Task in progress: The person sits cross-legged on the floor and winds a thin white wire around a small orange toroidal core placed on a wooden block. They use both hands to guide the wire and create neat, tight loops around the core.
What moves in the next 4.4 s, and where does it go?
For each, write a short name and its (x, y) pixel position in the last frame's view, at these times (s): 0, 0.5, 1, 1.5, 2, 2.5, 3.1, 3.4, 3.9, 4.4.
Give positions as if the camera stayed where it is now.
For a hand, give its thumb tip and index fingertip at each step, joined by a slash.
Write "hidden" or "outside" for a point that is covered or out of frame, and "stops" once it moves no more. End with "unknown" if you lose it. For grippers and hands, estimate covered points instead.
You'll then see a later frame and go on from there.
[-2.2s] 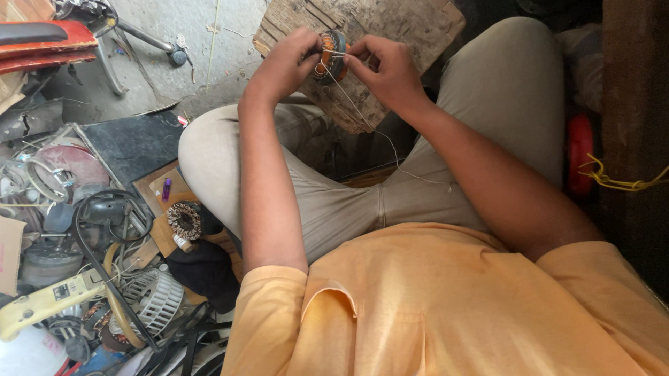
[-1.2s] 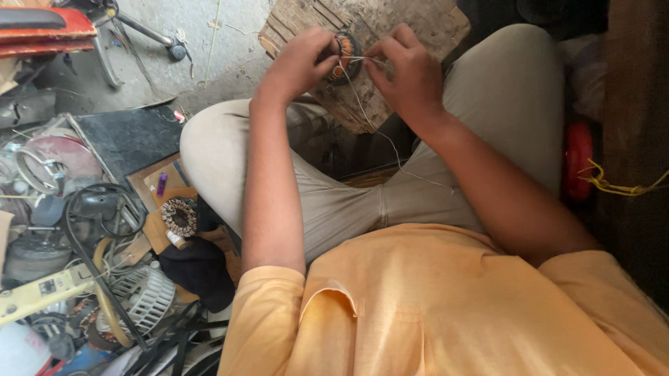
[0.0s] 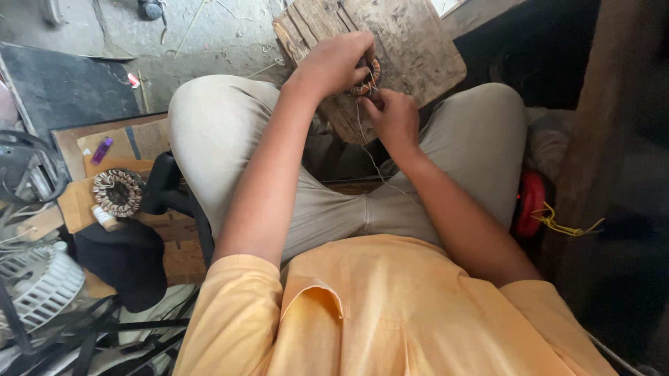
orange copper-wound toroidal core: (364, 75) (363, 74) (363, 73) (365, 74) (361, 53) (363, 52) (368, 51) (372, 57) (368, 55) (365, 58)
thin white wire: (369, 151) (379, 102) (386, 106) (384, 102) (386, 95) (381, 86) (395, 81) (393, 102) (395, 102) (404, 97)
left hand: (365, 70)/(365, 54) (367, 68)/(367, 55) (367, 70)/(370, 60) (370, 74)/(373, 68) (368, 69)/(370, 55) (370, 72)/(367, 57) (366, 67)/(368, 62) (370, 63)/(371, 63) (371, 65)/(371, 60) (370, 61)/(368, 56)
right hand: (360, 100)/(373, 101) (396, 122)/(400, 124) (393, 124)/(409, 120) (411, 96)/(402, 116) (398, 52)/(395, 78) (379, 85)/(388, 90) (389, 66)/(390, 83) (386, 55)/(378, 61) (383, 52)/(376, 65) (395, 36)/(386, 48)

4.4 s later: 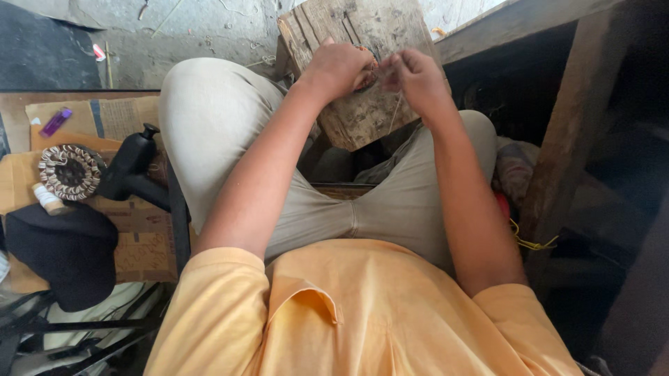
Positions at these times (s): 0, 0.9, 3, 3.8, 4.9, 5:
thin white wire: (395, 113) (544, 84) (418, 58) (440, 77) (443, 82) (444, 82)
left hand: (366, 75)/(364, 70) (366, 51)/(361, 48) (360, 89)/(356, 98) (368, 123)/(372, 123) (363, 87)/(362, 58) (361, 92)/(361, 62)
right hand: (394, 56)/(383, 66) outside/(634, 198) unknown

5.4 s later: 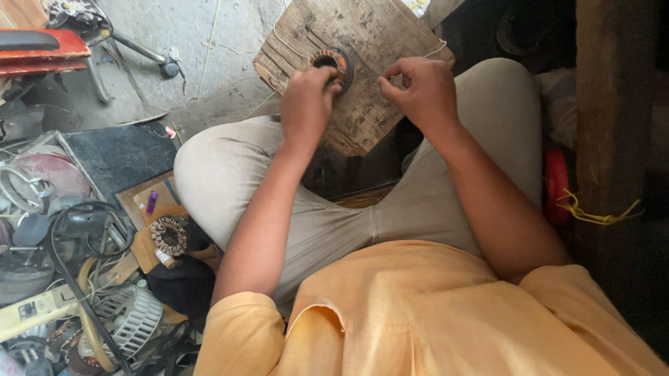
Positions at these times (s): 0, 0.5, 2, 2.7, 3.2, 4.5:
thin white wire: (436, 50) (435, 53) (432, 52) (430, 65) (433, 64) (329, 185)
left hand: (339, 87)/(335, 73) (325, 79)/(321, 65) (336, 79)/(334, 69) (312, 79)/(303, 74) (305, 55)/(304, 60) (354, 306)/(363, 307)
right hand: (381, 80)/(389, 76) (373, 76)/(380, 75) (360, 89)/(367, 84) (362, 98)/(369, 95) (361, 102)/(364, 101) (335, 78)/(307, 41)

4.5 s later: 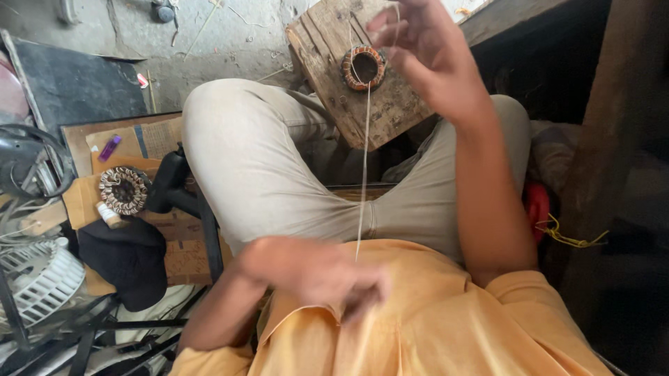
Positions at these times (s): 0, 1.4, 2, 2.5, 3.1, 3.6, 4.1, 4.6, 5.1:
thin white wire: (366, 157) (376, 186) (396, 216) (400, 203) (398, 198) (369, 167) (373, 169) stops
left hand: (361, 285)/(370, 287) (371, 310)/(365, 303) (351, 147)/(348, 141) (361, 82)/(369, 70) (367, 85)/(367, 67) (371, 89)/(365, 69) (369, 86)/(367, 73) (364, 82)/(368, 77) (369, 84)/(372, 82)
right hand: (394, 56)/(386, 10) (380, 125)/(362, 111) (382, 160)/(370, 155) (386, 134)/(385, 137) (368, 114)/(370, 129) (408, 62)/(388, 82) (396, 78)/(385, 90) (378, 93)/(379, 93) (379, 100)/(373, 91)

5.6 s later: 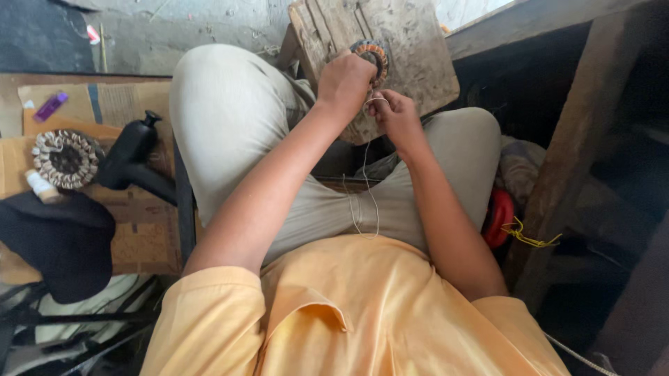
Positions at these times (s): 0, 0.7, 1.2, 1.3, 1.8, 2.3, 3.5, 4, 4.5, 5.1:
thin white wire: (366, 167) (360, 157) (366, 151) (366, 149) (405, 102) (447, 44) (460, 78) stops
left hand: (364, 79)/(365, 79) (363, 75)/(365, 75) (364, 73)/(362, 77) (363, 73)/(363, 76) (368, 73)/(363, 73) (365, 65)/(360, 65) (365, 61)/(359, 61) stops
right hand: (377, 96)/(370, 107) (383, 69)/(373, 78) (396, 45)/(372, 81) (396, 43)/(372, 83) (472, 39)/(449, 50) (499, 48)/(490, 53) (355, 130)/(353, 118) (367, 145)/(364, 130) (366, 134)/(363, 116) (383, 140)/(378, 124)

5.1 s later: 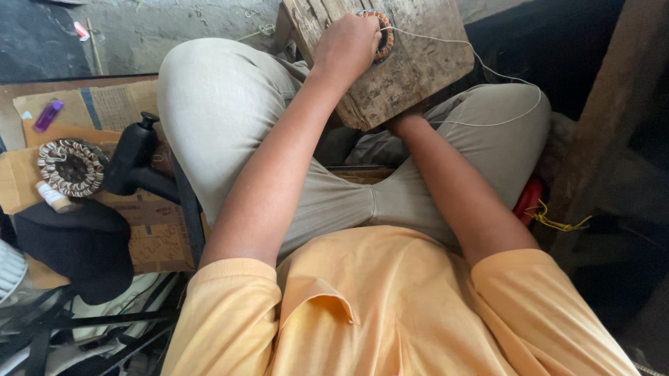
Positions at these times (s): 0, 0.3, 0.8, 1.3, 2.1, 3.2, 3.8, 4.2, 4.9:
thin white wire: (493, 73) (493, 73) (493, 73) (440, 56) (438, 88) (476, 70) stops
right hand: (400, 119)/(394, 100) (367, 155)/(371, 155) (439, 64)/(439, 66) (450, 38)/(441, 43) (445, 36)/(436, 43) (411, 70)/(413, 65) (393, 69)/(402, 73) (387, 78)/(391, 84) (387, 77)/(394, 81)

